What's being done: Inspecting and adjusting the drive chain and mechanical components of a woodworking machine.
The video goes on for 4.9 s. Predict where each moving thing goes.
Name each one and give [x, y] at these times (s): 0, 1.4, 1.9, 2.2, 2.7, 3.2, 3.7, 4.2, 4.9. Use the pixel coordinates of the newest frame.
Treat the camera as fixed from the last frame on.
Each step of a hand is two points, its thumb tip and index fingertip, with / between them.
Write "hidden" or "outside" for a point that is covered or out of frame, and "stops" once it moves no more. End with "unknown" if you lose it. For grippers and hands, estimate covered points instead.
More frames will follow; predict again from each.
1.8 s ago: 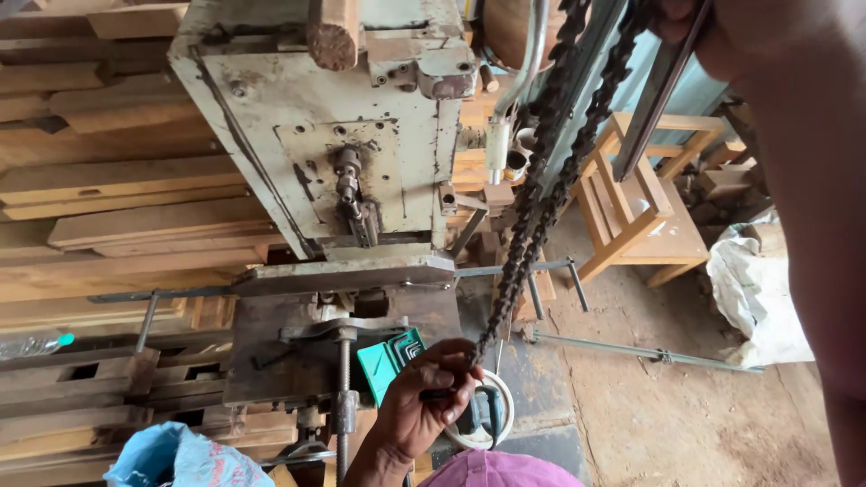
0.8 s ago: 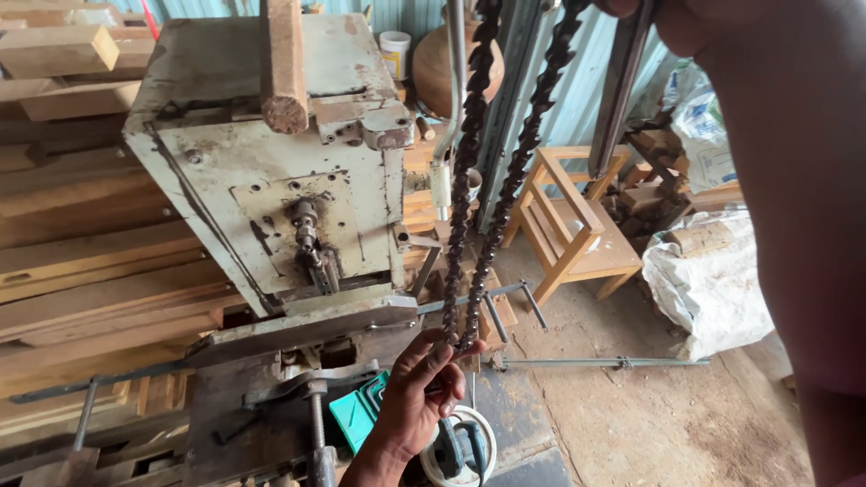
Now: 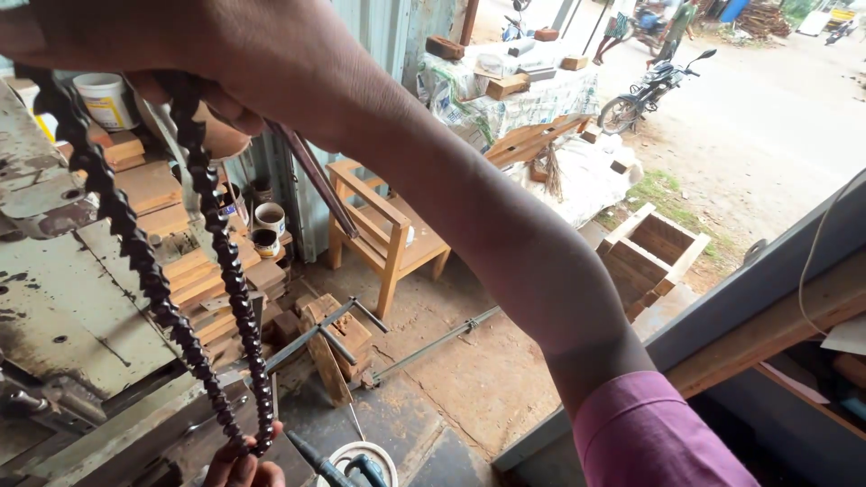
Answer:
toothed cutting chain loop: [183, 264] [167, 397] [186, 389] [188, 372] [131, 426] [131, 463] outside outside outside
slotted steel guide bar: [309, 169] [401, 479] outside outside outside outside outside outside outside
right hand: [58, 50]/[85, 68] outside/[379, 465] outside outside outside outside outside/[363, 469] [349, 466]/[351, 452] outside

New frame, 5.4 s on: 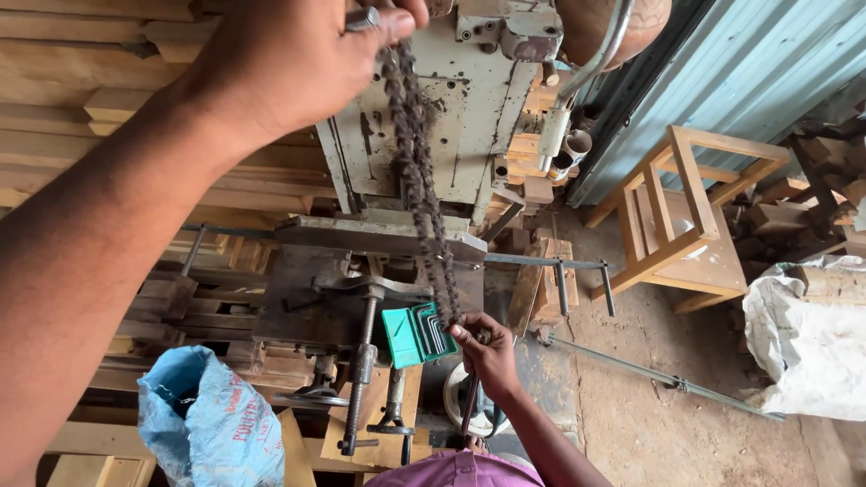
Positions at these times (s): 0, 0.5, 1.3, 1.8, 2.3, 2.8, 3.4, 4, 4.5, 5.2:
toothed cutting chain loop: [422, 183] [446, 171] [481, 198] [484, 233] [484, 241] [460, 228] [409, 188] [413, 197] [412, 255] [440, 187]
slotted steel guide bar: [474, 386] [478, 380] [549, 317] [554, 236] [559, 237] [536, 219] [483, 200] [484, 189] [563, 334] [517, 374]
steel bolt with washer: [360, 19] [425, 3] [468, 55] [473, 98] [474, 124] [440, 135] [401, 111] hidden hidden [392, 65]
left hand: [407, 22]/[407, 26] [471, 7]/[474, 15] [520, 60]/[519, 51] [505, 95]/[512, 82] [507, 119]/[511, 107] [484, 134]/[472, 120] [446, 119]/[440, 89] [382, 258]/[403, 296] [293, 128]/[316, 141] [462, 54]/[466, 63]
right hand: [455, 328]/[454, 328] [453, 329]/[450, 314] [511, 261]/[506, 237] [475, 173]/[479, 150] [487, 153]/[489, 135] [461, 153]/[472, 143] [425, 127]/[435, 118] [424, 142]/[431, 124] [530, 352]/[536, 342] [482, 345]/[496, 325]

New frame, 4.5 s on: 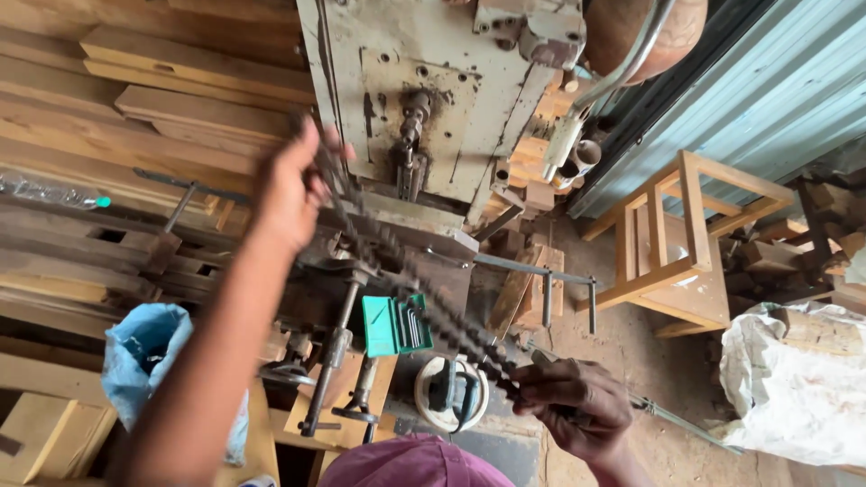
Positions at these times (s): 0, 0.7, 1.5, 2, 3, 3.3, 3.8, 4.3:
toothed cutting chain loop: [413, 281] [455, 221] [362, 231] [368, 218] [414, 276] [414, 272] [417, 279] [420, 277]
slotted steel guide bar: [558, 392] [500, 416] [503, 277] [461, 309] [440, 297] [411, 307] stops
steel bolt with washer: hidden [430, 103] [317, 178] [346, 179] [427, 206] [426, 205] [436, 212] [444, 210]
left hand: [307, 124]/[330, 140] [510, 104]/[511, 111] [377, 187]/[384, 171] [401, 193]/[406, 167] [461, 223]/[458, 204] [462, 224]/[455, 204] [468, 231]/[467, 208] [476, 233]/[475, 209]
right hand: [520, 405]/[528, 396] [468, 377]/[487, 362] [587, 255]/[577, 229] [465, 278]/[466, 268] [466, 301]/[463, 274] [426, 308]/[424, 275] [421, 313]/[423, 283] [420, 311]/[420, 282]

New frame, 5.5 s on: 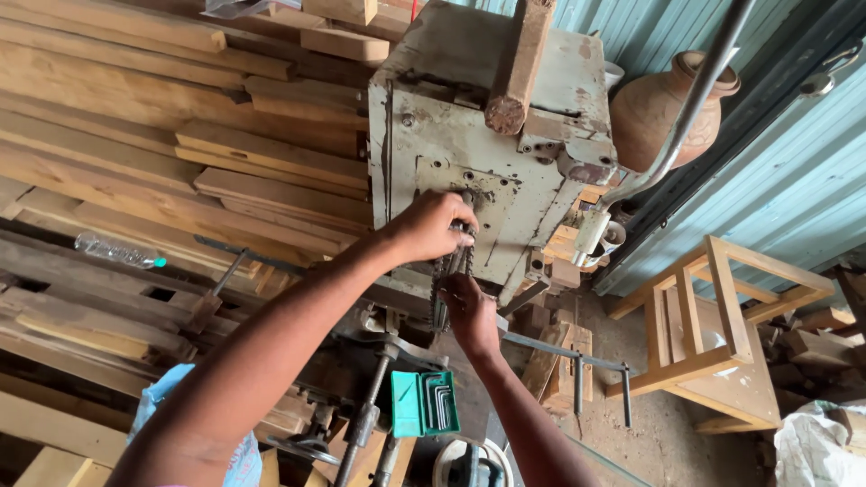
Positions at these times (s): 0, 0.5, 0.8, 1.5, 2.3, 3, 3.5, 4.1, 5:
toothed cutting chain loop: [451, 271] [446, 264] [451, 255] [453, 247] [451, 245] [448, 247] [448, 245] [448, 270] [471, 269]
slotted steel guide bar: [442, 306] [438, 296] [439, 291] [439, 286] [440, 287] [442, 287] [437, 295] [428, 292] [437, 287]
steel bolt with washer: [457, 227] [439, 241] [436, 220] [458, 199] [451, 193] [450, 199] [392, 258] [412, 319] [428, 323]
left hand: [470, 243]/[475, 233] [455, 248]/[460, 239] [461, 226]/[465, 213] [475, 217]/[481, 203] [469, 209]/[474, 195] [464, 212]/[464, 203] [419, 249]/[417, 231] [421, 321]/[419, 303] [437, 325]/[437, 320]
right hand: [443, 291]/[446, 281] [439, 289]/[442, 278] [444, 284]/[447, 273] [443, 269]/[451, 257] [443, 272]/[451, 259] [441, 273]/[449, 261] [439, 277]/[446, 264] [447, 286]/[454, 270] [451, 284]/[457, 269]

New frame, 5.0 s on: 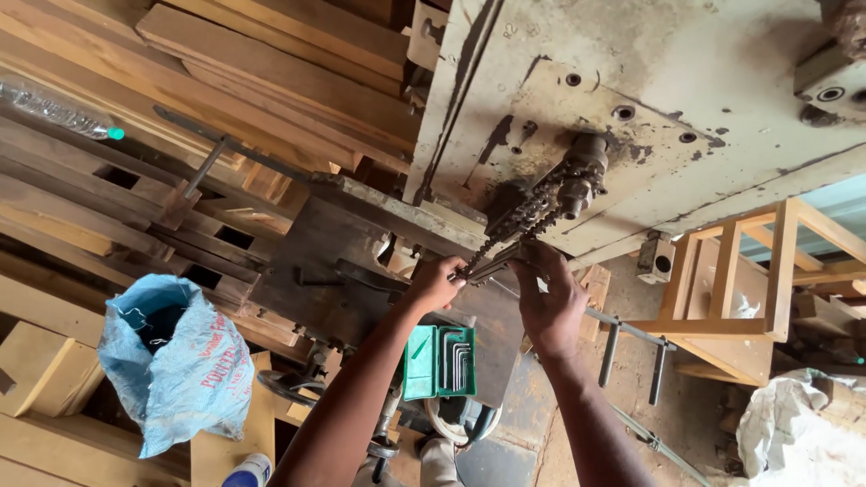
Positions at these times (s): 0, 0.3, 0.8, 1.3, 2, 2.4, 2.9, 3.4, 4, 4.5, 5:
toothed cutting chain loop: [525, 221] [524, 218] [521, 213] [524, 213] [529, 209] stops
slotted steel guide bar: [495, 261] [496, 258] [503, 247] [505, 240] [504, 237] [500, 234] [504, 239] [510, 234] [518, 226] [515, 230] [509, 232]
steel bolt with washer: [455, 276] [456, 276] hidden hidden hidden hidden hidden [475, 275] [502, 246] stops
left hand: [466, 281]/[466, 274] [469, 284]/[467, 273] [473, 273]/[468, 259] [477, 265]/[471, 250] [477, 261]/[471, 248] [474, 260]/[467, 246] [443, 288]/[436, 273] [464, 284]/[470, 276] [505, 259]/[502, 237] [506, 253]/[503, 230] [504, 258]/[499, 248]
right hand: [517, 261]/[530, 241] [516, 257]/[531, 235] [512, 244]/[529, 229] [504, 238]/[546, 224] [505, 233]/[529, 229] [496, 238]/[527, 225] [501, 240]/[530, 230] [503, 237]/[530, 237] [515, 239]/[529, 238] stops

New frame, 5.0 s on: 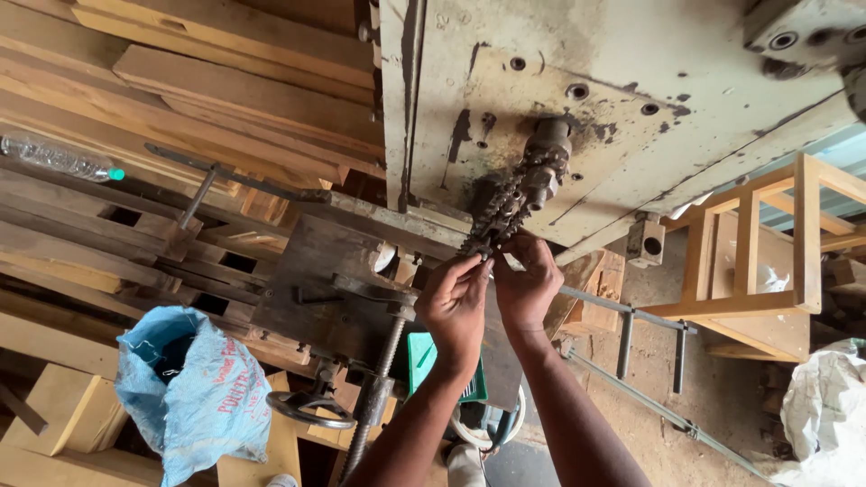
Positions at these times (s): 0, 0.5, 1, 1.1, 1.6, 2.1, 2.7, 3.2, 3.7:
slotted steel guide bar: [491, 239] [482, 238] [480, 240] [480, 243] [479, 247] [480, 247] [490, 244] [502, 232] [504, 222]
steel bolt with washer: [483, 254] [473, 253] [474, 256] [471, 257] [468, 262] [470, 260] [481, 262] [492, 259] [498, 240]
left hand: [488, 268]/[482, 258] [476, 270]/[472, 259] [477, 274]/[470, 262] [476, 274]/[470, 263] [473, 278]/[465, 268] [475, 272]/[470, 264] [485, 274]/[476, 268] [498, 256]/[491, 249] [499, 252]/[492, 246]
right hand: [500, 248]/[509, 244] [489, 252]/[501, 249] [484, 255]/[498, 251] [483, 258]/[495, 252] [479, 263]/[491, 260] [480, 262]/[493, 251] [490, 265]/[499, 263] [494, 269]/[505, 262] [546, 407]/[553, 403]

